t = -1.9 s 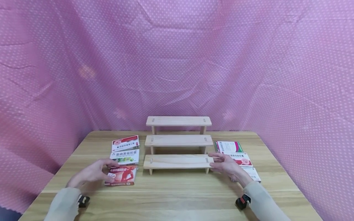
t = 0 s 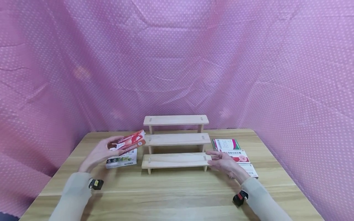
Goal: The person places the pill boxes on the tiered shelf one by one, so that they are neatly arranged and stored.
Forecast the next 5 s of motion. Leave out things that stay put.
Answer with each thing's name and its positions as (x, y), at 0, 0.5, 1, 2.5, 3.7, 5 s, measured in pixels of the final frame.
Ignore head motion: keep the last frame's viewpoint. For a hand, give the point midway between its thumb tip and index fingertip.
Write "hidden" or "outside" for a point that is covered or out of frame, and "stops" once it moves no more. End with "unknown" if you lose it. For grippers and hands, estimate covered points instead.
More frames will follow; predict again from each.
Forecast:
red pill box: (129, 142) (139, 132) (152, 124) (181, 118) (190, 117) (191, 117)
left hand: (123, 145) (130, 134) (142, 126) (170, 118) (180, 116) (161, 119)

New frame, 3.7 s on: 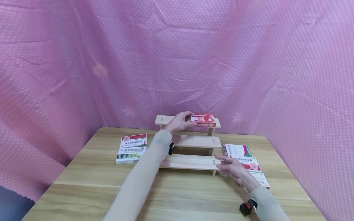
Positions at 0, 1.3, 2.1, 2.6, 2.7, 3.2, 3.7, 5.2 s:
white pill box with green picture: (131, 154) (131, 154) (131, 154) (131, 154) (131, 154) (131, 154) (135, 155) (135, 147)
left hand: (192, 118) (173, 120) (153, 131) (142, 140) (140, 142) (131, 150) (128, 153) (125, 148)

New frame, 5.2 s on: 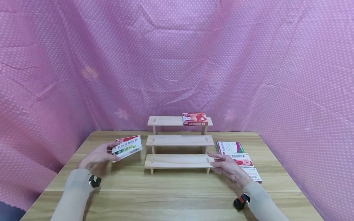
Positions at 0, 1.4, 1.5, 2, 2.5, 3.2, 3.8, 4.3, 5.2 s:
white pill box with green picture: (127, 149) (150, 121) (153, 121) (164, 120) (168, 120) stops
left hand: (117, 151) (140, 124) (142, 124) (153, 121) (156, 119) (156, 114) (154, 114) (146, 115) (132, 136)

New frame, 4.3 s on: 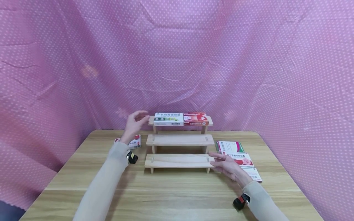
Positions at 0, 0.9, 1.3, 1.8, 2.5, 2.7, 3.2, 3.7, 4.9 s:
white pill box with red band: (129, 142) (129, 142) (129, 142) (128, 143) (128, 143) (130, 144) (129, 144) (129, 140) (138, 138)
left hand: (147, 115) (132, 137) (124, 140) (119, 143) (120, 145) (121, 146) (120, 147) (119, 145) (126, 142)

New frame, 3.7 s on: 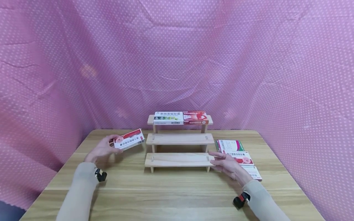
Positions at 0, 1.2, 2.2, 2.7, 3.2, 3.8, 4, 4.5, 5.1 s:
white pill box with red band: (129, 140) (137, 137) (155, 139) (163, 139) (167, 138) stops
left hand: (119, 145) (126, 142) (144, 142) (150, 139) (153, 138) (155, 139) (155, 139) (155, 139) (145, 137)
right hand: (208, 157) (208, 157) (210, 158) (210, 158) (210, 158) (210, 158) (210, 158) (210, 158) (222, 157)

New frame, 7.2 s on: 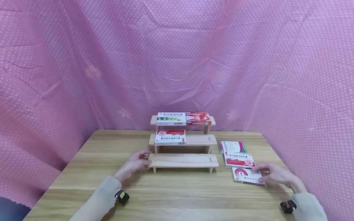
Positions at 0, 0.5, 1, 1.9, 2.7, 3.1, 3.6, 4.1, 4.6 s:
white pill box with red arcs: (248, 176) (248, 176) (247, 177) (225, 156) (210, 143) (204, 139) (197, 138) stops
right hand: (252, 176) (253, 179) (253, 177) (234, 158) (217, 146) (211, 141) (204, 140) stops

